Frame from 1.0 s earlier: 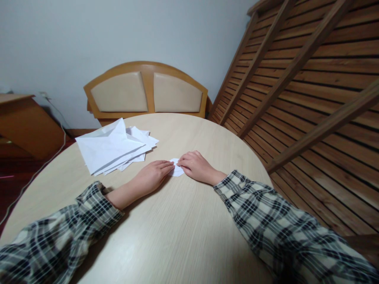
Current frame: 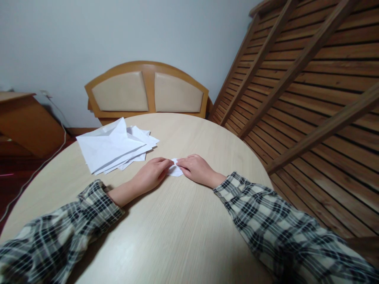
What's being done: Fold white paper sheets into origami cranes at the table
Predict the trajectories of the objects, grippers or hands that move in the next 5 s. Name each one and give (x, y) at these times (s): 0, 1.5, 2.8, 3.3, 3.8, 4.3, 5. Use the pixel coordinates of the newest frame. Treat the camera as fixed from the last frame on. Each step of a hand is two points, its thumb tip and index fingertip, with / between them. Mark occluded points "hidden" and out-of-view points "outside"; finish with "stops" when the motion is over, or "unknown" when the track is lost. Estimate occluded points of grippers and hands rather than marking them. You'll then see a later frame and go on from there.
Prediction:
left hand: (167, 169)/(172, 167) (166, 167)/(170, 165) (167, 168)/(170, 167) (163, 166)/(166, 165) (171, 172)/(169, 170) (167, 168)/(169, 170) (168, 164)/(163, 171)
right hand: (180, 167)/(176, 168) (183, 165)/(182, 164) (179, 168)/(178, 169) (177, 173)/(171, 162) (180, 166)/(178, 165) (179, 164)/(180, 165) (180, 162)/(179, 155)

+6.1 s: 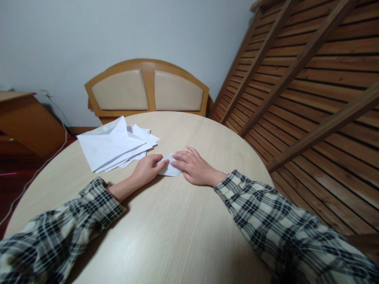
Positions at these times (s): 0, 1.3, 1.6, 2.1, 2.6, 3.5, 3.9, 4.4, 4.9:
left hand: (168, 161)/(161, 168) (173, 172)/(168, 169) (172, 171)/(170, 167) (172, 171)/(169, 168) (170, 167)/(167, 168) (165, 166)/(169, 166) stops
right hand: (184, 172)/(171, 164) (180, 169)/(173, 165) (179, 171)/(176, 168) (178, 170)/(177, 169) (177, 169)/(177, 168) (181, 163)/(180, 164) (181, 164)/(181, 165) (181, 167)/(176, 167) (180, 167)/(176, 169)

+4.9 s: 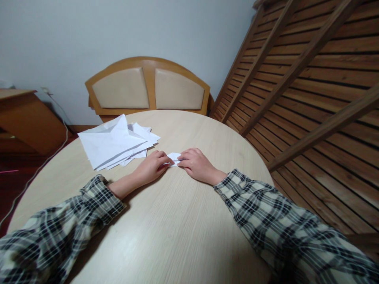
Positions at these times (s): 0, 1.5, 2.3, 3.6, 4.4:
right hand: (181, 166)/(177, 167) (186, 161)/(185, 165) (185, 161)/(181, 160) (181, 162)/(180, 165) (180, 169)/(179, 171)

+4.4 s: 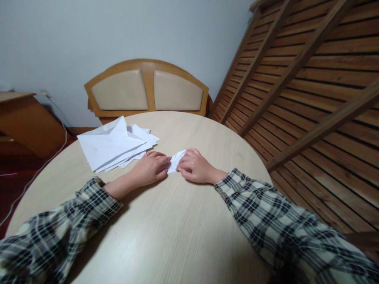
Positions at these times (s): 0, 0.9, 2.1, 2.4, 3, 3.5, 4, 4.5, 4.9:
right hand: (179, 170)/(178, 172) (179, 169)/(176, 167) (178, 163)/(184, 164) (181, 162)/(184, 163) (182, 161)/(181, 162) (179, 167)/(175, 167) (179, 166)/(181, 167) (179, 165)/(182, 165) (179, 166)/(178, 166)

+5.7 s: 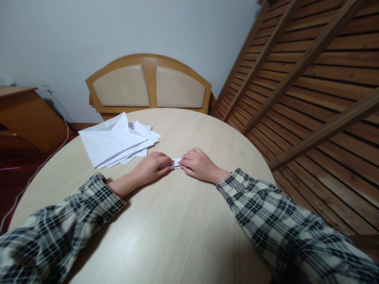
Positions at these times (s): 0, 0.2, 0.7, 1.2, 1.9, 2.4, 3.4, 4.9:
folded white origami paper: (176, 163) (176, 165) (176, 167) (176, 168) (176, 167) (176, 168) (176, 170) (175, 153)
left hand: (172, 167)/(171, 167) (172, 167)/(172, 167) (173, 167)/(172, 167) (173, 162)/(173, 165) (171, 163)/(173, 164) (172, 163)/(172, 164) (175, 166)/(174, 167) (172, 156)/(172, 158)
right hand: (180, 167)/(180, 166) (180, 167)/(178, 166) (179, 166)/(178, 168) (178, 162)/(178, 164) (177, 162)/(178, 164) (176, 164)/(177, 163) (176, 167)/(178, 165) (177, 158)/(177, 155)

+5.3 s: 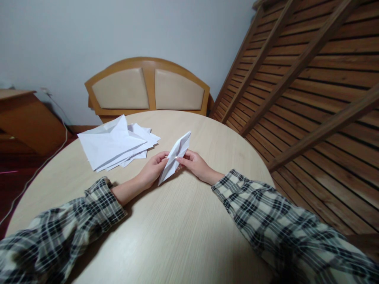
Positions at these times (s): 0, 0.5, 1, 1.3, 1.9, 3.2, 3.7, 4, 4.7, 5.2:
folded white origami paper: (175, 158) (174, 157) (174, 157) (174, 158) (174, 159) (177, 164) (177, 168) (177, 172) (176, 174) (176, 178)
left hand: (173, 159)/(175, 159) (172, 155)/(174, 157) (176, 159)/(176, 160) (178, 162)/(178, 161) (179, 163)/(180, 165) (176, 160)/(179, 170) (178, 164)/(176, 175) (179, 165)/(180, 173) (180, 167)/(179, 176) (179, 164)/(181, 171)
right hand: (174, 159)/(174, 157) (174, 158)/(175, 157) (174, 160)/(174, 161) (176, 160)/(176, 164) (174, 158)/(176, 167) (175, 153)/(181, 167) stops

